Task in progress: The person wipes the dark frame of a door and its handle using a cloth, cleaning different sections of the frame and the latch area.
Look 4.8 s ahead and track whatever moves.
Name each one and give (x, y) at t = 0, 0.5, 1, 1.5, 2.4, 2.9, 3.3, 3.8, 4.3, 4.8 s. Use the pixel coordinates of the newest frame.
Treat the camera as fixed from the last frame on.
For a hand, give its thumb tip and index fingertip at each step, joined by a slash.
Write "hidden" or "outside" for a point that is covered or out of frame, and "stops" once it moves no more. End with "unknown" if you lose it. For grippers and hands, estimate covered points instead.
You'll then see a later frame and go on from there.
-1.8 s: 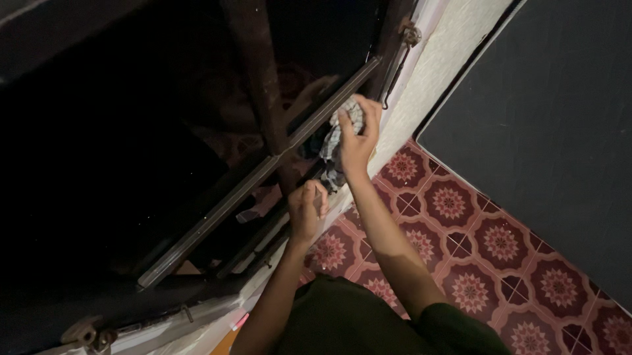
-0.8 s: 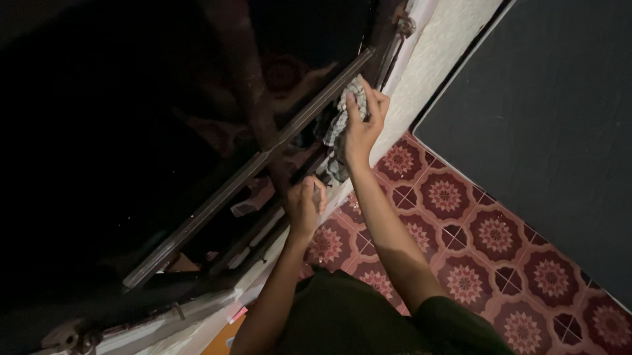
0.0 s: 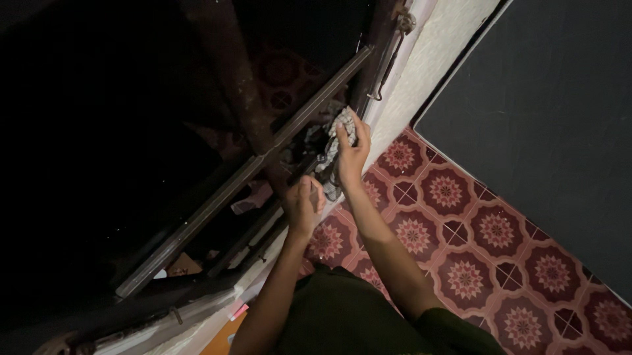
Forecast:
grey and white checkered cloth: (337, 140) (320, 142) (321, 138) (322, 135) (335, 145) (335, 141) (323, 157) (316, 169) (337, 146) (321, 160)
left hand: (302, 177)/(318, 193) (296, 180)/(312, 196) (297, 187)/(313, 203) (298, 193)/(315, 212) (298, 192)/(314, 207) (290, 189)/(308, 208) (293, 193)/(309, 213) (294, 196)/(310, 210) (296, 197)/(312, 215) (284, 206)/(302, 223)
right hand: (339, 125)/(348, 110) (316, 143)/(320, 124) (320, 138)/(322, 121) (320, 138)/(322, 120) (338, 129)/(347, 118) (336, 127)/(343, 113) (320, 152)/(326, 140) (314, 165)/(315, 151) (340, 132)/(347, 119) (319, 154)/(325, 140)

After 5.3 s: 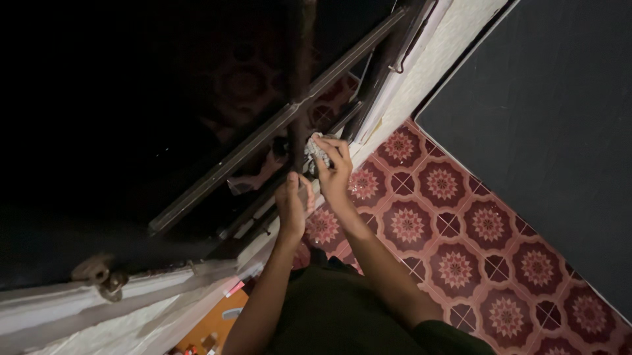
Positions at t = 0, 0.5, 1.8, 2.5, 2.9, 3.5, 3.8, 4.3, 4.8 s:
grey and white checkered cloth: (316, 153) (325, 175) (310, 229) (284, 206) (299, 201) (269, 198) (255, 211) (273, 195) (269, 202)
left hand: (289, 172)/(306, 191) (275, 186)/(294, 207) (268, 228)/(280, 253) (257, 216)/(265, 242) (275, 210)/(271, 236) (252, 237)/(253, 265) (241, 243)/(248, 268) stops
right hand: (317, 156)/(316, 138) (323, 170)/(330, 155) (311, 218)/(320, 208) (282, 197)/(292, 187) (300, 190)/(310, 183) (266, 194)/(274, 179) (252, 211)/(255, 198) (271, 190)/(281, 177) (269, 200)/(271, 187)

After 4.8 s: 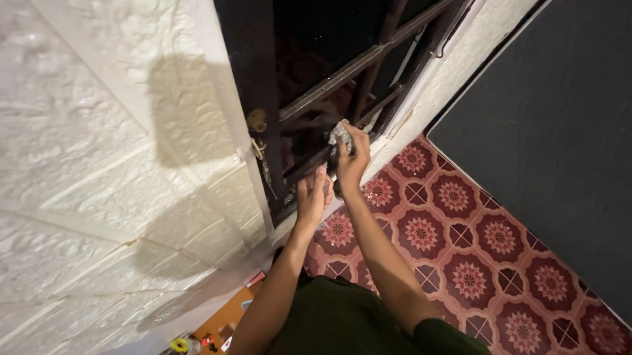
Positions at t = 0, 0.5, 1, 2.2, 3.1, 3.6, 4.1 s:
grey and white checkered cloth: (341, 140) (331, 148) (340, 139) (333, 146) (332, 147) (343, 138) (334, 144)
left hand: (320, 167)/(324, 195) (311, 170)/(318, 199) (311, 172)/(321, 197) (309, 172)/(322, 198) stops
right hand: (339, 139)/(346, 124) (328, 149)/(334, 135) (338, 136)/(347, 122) (331, 147)/(339, 128) (330, 148)/(337, 129) (342, 134)/(351, 118) (334, 145)/(339, 127)

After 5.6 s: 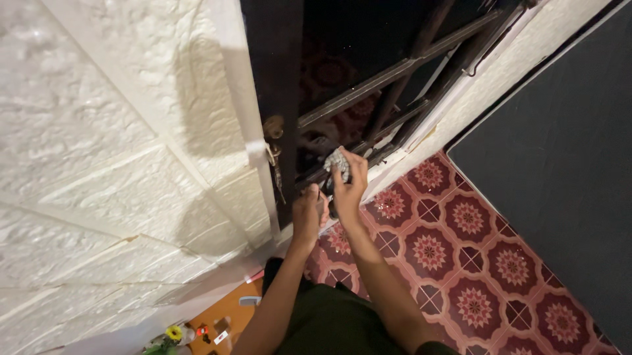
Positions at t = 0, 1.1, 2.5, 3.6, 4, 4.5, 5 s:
grey and white checkered cloth: (337, 166) (352, 157) (362, 149) (360, 149) (352, 153) (361, 149) (353, 152)
left hand: (312, 184)/(323, 207) (317, 185)/(331, 212) (323, 179)/(333, 205) (326, 179)/(334, 207) (325, 179)/(336, 204) (320, 182)/(331, 209) (315, 184)/(327, 209)
right hand: (335, 164)/(341, 151) (351, 156)/(360, 139) (363, 145)/(372, 130) (360, 145)/(370, 131) (350, 152)/(359, 138) (359, 143)/(369, 132) (352, 149)/(361, 136)

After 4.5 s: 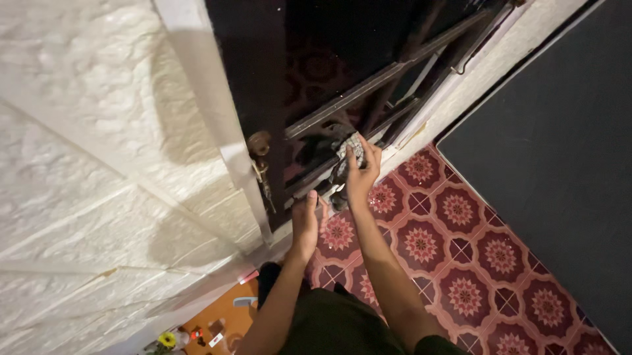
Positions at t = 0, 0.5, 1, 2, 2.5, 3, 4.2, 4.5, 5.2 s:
grey and white checkered cloth: (351, 154) (342, 157) (346, 155) (336, 162) (350, 154) (343, 157) (305, 186) stops
left hand: (309, 190)/(322, 216) (305, 192)/(318, 217) (303, 195)/(315, 221) (307, 192)/(316, 216) (306, 189)/(314, 214) (307, 187)/(315, 211) (295, 206)/(305, 226) (289, 210)/(300, 229) (290, 210)/(301, 227)
right hand: (349, 148)/(359, 136) (341, 154)/(350, 141) (343, 151)/(352, 138) (333, 158)/(341, 147) (349, 149)/(359, 136) (341, 152)/(351, 140) (307, 187)/(307, 171) (306, 178)/(314, 164) (306, 185)/(311, 169)

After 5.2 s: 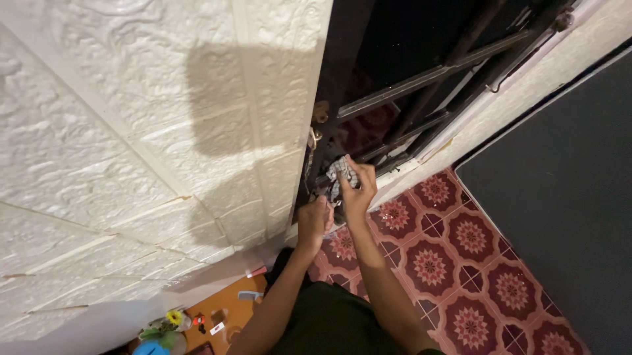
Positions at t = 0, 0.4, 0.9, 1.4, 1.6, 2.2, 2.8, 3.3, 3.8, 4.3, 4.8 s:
grey and white checkered cloth: (341, 175) (330, 181) (335, 175) (344, 169) (336, 172) (337, 174) (344, 171) (338, 173) stops
right hand: (340, 174)/(348, 158) (330, 183)/(332, 166) (334, 172)/(340, 158) (342, 166)/(350, 150) (338, 174)/(341, 156) (329, 175)/(337, 160) (340, 171)/(349, 157) (334, 175)/(341, 160) stops

